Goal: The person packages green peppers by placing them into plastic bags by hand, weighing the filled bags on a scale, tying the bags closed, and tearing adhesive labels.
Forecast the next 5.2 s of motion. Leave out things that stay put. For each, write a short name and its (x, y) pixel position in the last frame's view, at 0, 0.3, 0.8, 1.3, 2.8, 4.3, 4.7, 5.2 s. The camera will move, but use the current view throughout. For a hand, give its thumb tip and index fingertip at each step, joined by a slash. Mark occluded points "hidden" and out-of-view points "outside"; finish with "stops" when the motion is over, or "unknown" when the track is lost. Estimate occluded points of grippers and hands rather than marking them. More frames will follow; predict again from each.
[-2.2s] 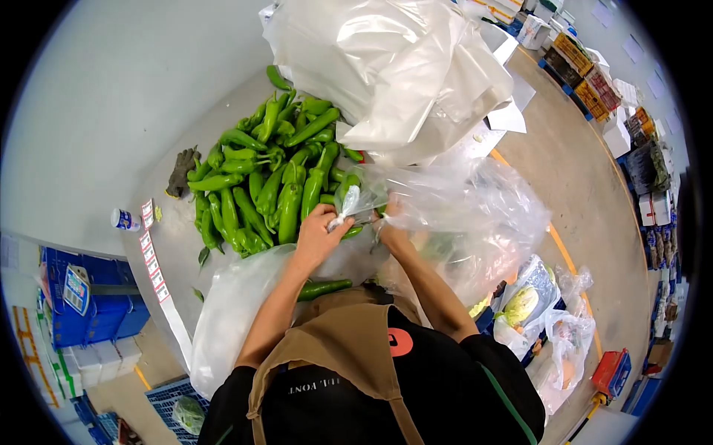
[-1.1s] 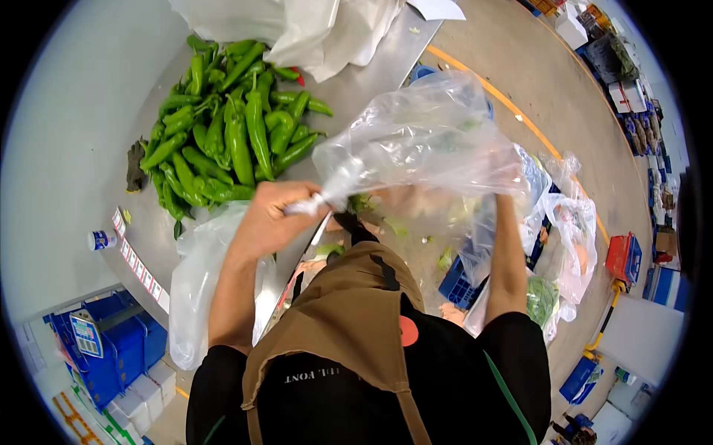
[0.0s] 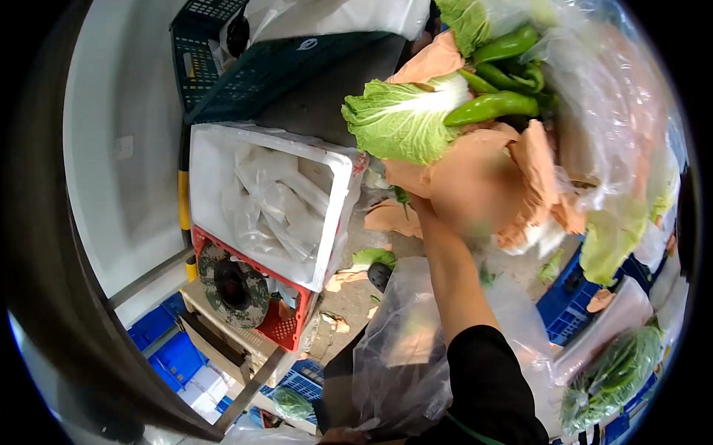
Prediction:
knotted clear plastic bag: (407, 345) (392, 332) (425, 424) hidden hidden hidden hidden hidden
translucent plastic bag: outside outside outside outside outside (128, 431) (144, 410) (117, 424)
handful of green peppers: hidden hidden (442, 320) outside hidden hidden hidden hidden
left hand: (364, 433)/(366, 434) (362, 429)/(363, 430) outside outside unknown
right hand: (408, 166)/(418, 162) (406, 166)/(414, 161) (454, 326)/(454, 304) outside unknown

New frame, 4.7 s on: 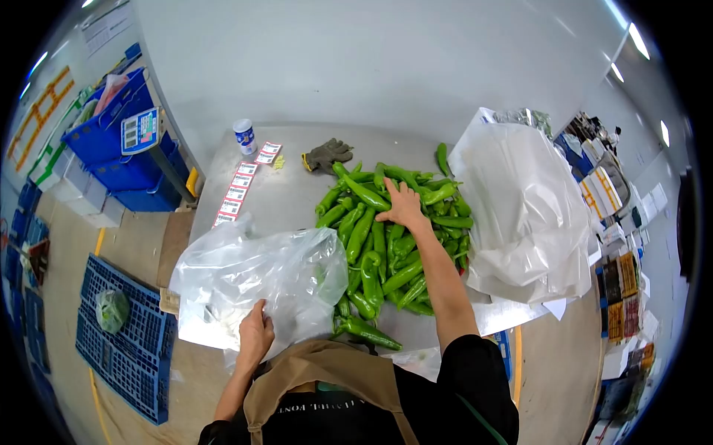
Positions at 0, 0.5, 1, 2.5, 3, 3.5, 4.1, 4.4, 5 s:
translucent plastic bag: (265, 284) (288, 282) (288, 278) (287, 268) (286, 274) (284, 270) (282, 268) (283, 265) (270, 278)
handful of green peppers: (384, 194) (389, 196) (380, 237) (282, 275) (282, 275) (282, 275) (282, 275) hidden hidden
handful of green peppers: hidden hidden hidden hidden hidden (399, 231) (417, 205) (293, 279) (276, 281)
left hand: (268, 319)/(262, 303) (248, 265)/(255, 266) (252, 248)/(270, 246) (228, 277)/(234, 265) (251, 326)/(223, 301) (227, 302)/(214, 292) (218, 291)/(229, 284) (224, 287)/(238, 281) (199, 301)/(219, 284)
right hand: (380, 217)/(387, 176) (389, 218)/(382, 184) (415, 295)/(391, 235) (410, 262)/(392, 231) (402, 265)/(386, 237) (410, 259)/(390, 233) (424, 215)/(425, 190) (307, 288)/(299, 246) (368, 273)/(380, 252)

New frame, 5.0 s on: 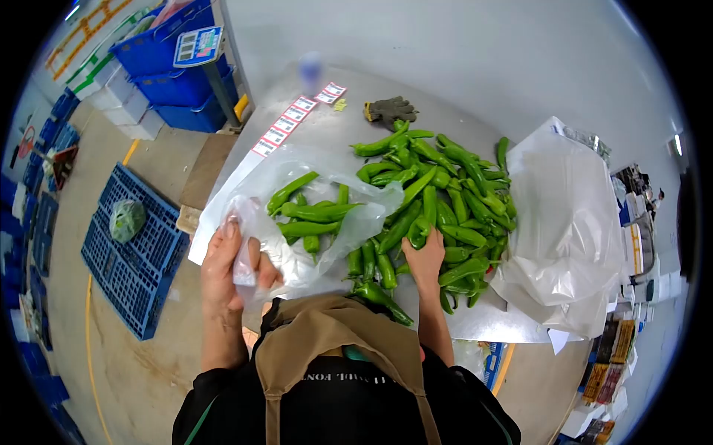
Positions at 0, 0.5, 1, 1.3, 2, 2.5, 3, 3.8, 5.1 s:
translucent plastic bag: (306, 217) (324, 216) (335, 214) (325, 214) (341, 214) (349, 204) (345, 207) (305, 201) (290, 200)
handful of green peppers: (423, 222) (367, 234) (327, 190) (327, 190) hidden hidden hidden hidden hidden
handful of green peppers: hidden hidden (441, 275) (431, 262) (322, 201) (317, 196) (317, 196) hidden hidden
handful of green peppers: hidden hidden hidden hidden (445, 280) (445, 280) (440, 280) (277, 191) hidden
left hand: (225, 221)/(255, 207) (254, 228)/(280, 201) (243, 236)/(273, 223) (243, 226)/(273, 198) (258, 237)/(285, 206) (266, 226)/(296, 205) (268, 226)/(293, 203) (215, 226)/(248, 216) (199, 199)/(225, 204)
right hand: (407, 241)/(425, 223) (376, 271)/(373, 244) (452, 292)/(438, 250) (445, 279)/(438, 250) (334, 205)/(341, 197) (424, 299)/(453, 271) (431, 299)/(460, 283) (317, 210)/(310, 201) (372, 267)/(378, 227)

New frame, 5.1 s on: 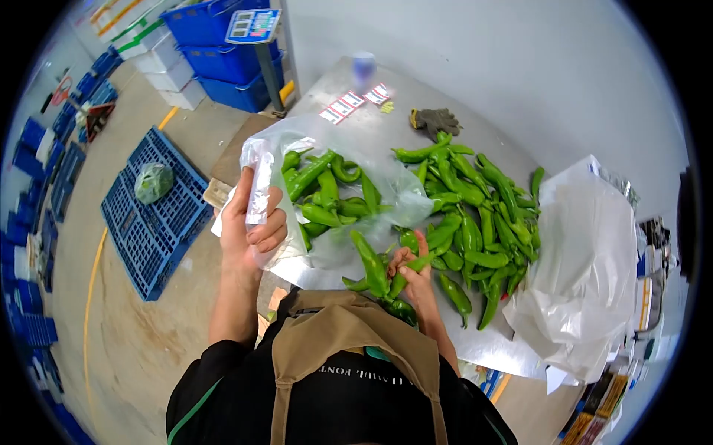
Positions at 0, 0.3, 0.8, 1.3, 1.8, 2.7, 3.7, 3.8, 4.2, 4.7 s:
translucent plastic bag: (334, 191) (332, 202) (322, 206) (314, 205) (330, 208) (335, 208) (334, 214) (336, 213) (329, 212) (345, 211)
handful of green peppers: (388, 267) (347, 278) (327, 282) (363, 241) (310, 217) hidden hidden hidden hidden hidden
handful of green peppers: hidden hidden hidden hidden hidden (433, 256) (423, 257) (420, 258) (432, 235) (425, 240)
left hand: (241, 173)/(270, 183) (242, 178)/(275, 175) (232, 187)/(262, 186) (241, 188)/(272, 165) (213, 206)/(239, 221) (239, 205)/(270, 206) (240, 200)/(268, 185) (244, 197)/(276, 185) (240, 197)/(268, 188) (267, 189)/(307, 201)
right hand: (396, 272)/(408, 234) (349, 285)/(355, 243) (340, 309)/(327, 271) (392, 258)/(371, 224) (399, 298)/(397, 275) (448, 261)/(430, 250) (435, 277)/(428, 250) (432, 276)/(426, 248) (436, 258)/(429, 234) (458, 287)/(436, 250)

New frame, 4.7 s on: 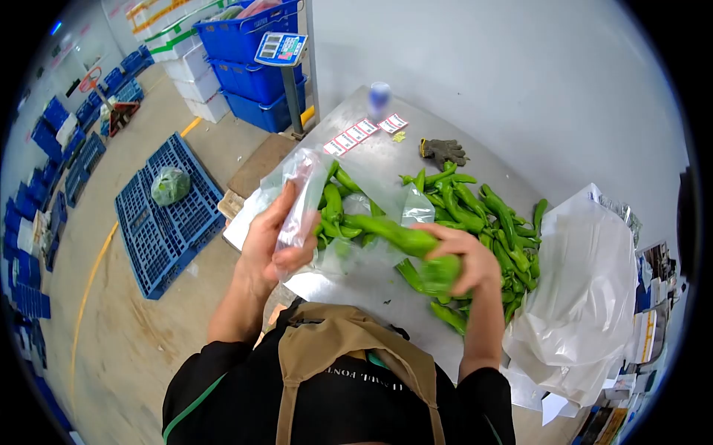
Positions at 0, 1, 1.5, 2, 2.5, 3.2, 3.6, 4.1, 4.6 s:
translucent plastic bag: (345, 209) (336, 199) (365, 216) (372, 220) (367, 222) (354, 211) (364, 215) (367, 211) (372, 220)
handful of green peppers: (418, 249) (365, 225) hidden hidden hidden hidden hidden hidden hidden
handful of green peppers: hidden hidden hidden hidden (492, 273) (485, 260) (342, 209) (347, 199) (347, 199)
left hand: (282, 185)/(314, 196) (257, 173)/(273, 214) (263, 181)/(270, 229) (288, 182)/(294, 227) (284, 187)/(294, 227) (274, 180)/(289, 222) (284, 178)/(303, 228) (282, 179)/(291, 226) (290, 187)/(301, 233)
right hand: (447, 296)/(427, 259) (353, 234)/(373, 208) (483, 265)/(518, 271) (472, 273)/(496, 264) (478, 272)/(494, 262) (483, 271)/(488, 260) (348, 201)/(360, 182) (453, 300)/(483, 271) (451, 289)/(473, 259)

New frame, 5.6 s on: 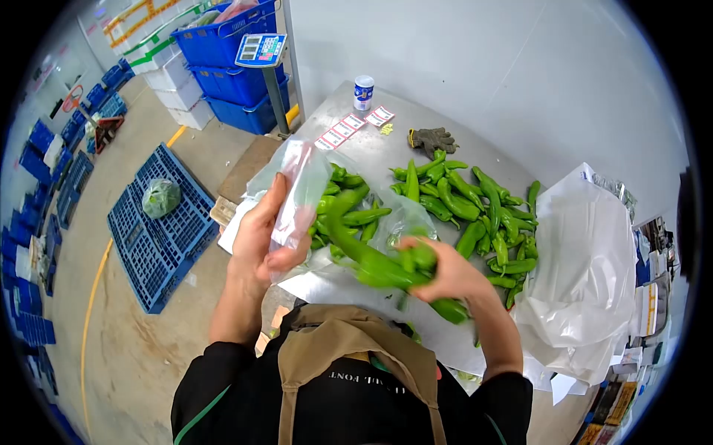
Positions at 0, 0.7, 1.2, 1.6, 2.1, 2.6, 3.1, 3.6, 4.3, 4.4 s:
translucent plastic bag: (340, 211) (334, 213) (363, 209) (355, 189) (336, 198) (344, 193) (343, 188) (319, 196) (297, 174) (299, 172)
handful of green peppers: (384, 256) (346, 233) hidden hidden hidden hidden hidden hidden hidden hidden
handful of green peppers: hidden (489, 309) (493, 304) (457, 267) hidden hidden hidden hidden hidden hidden
handful of green peppers: hidden hidden hidden hidden (479, 194) (444, 202) (463, 218) (328, 198) (302, 177) (304, 176)
left hand: (271, 177)/(312, 184) (222, 208)/(243, 252) (263, 195)/(305, 209) (267, 168)/(316, 204) (222, 191)/(253, 239) (243, 180)/(275, 210) (262, 176)/(311, 184) (213, 232)/(240, 207) (206, 230)/(237, 207) (208, 226)/(239, 203)
right hand: (417, 295)/(400, 252) (430, 324)/(435, 305) (472, 319)/(485, 315) (448, 300)/(456, 277) (392, 190)/(399, 172) (447, 224)/(456, 182) (419, 248)/(442, 182) (410, 170)/(420, 149) (411, 210)/(410, 191) (409, 212)/(408, 194)

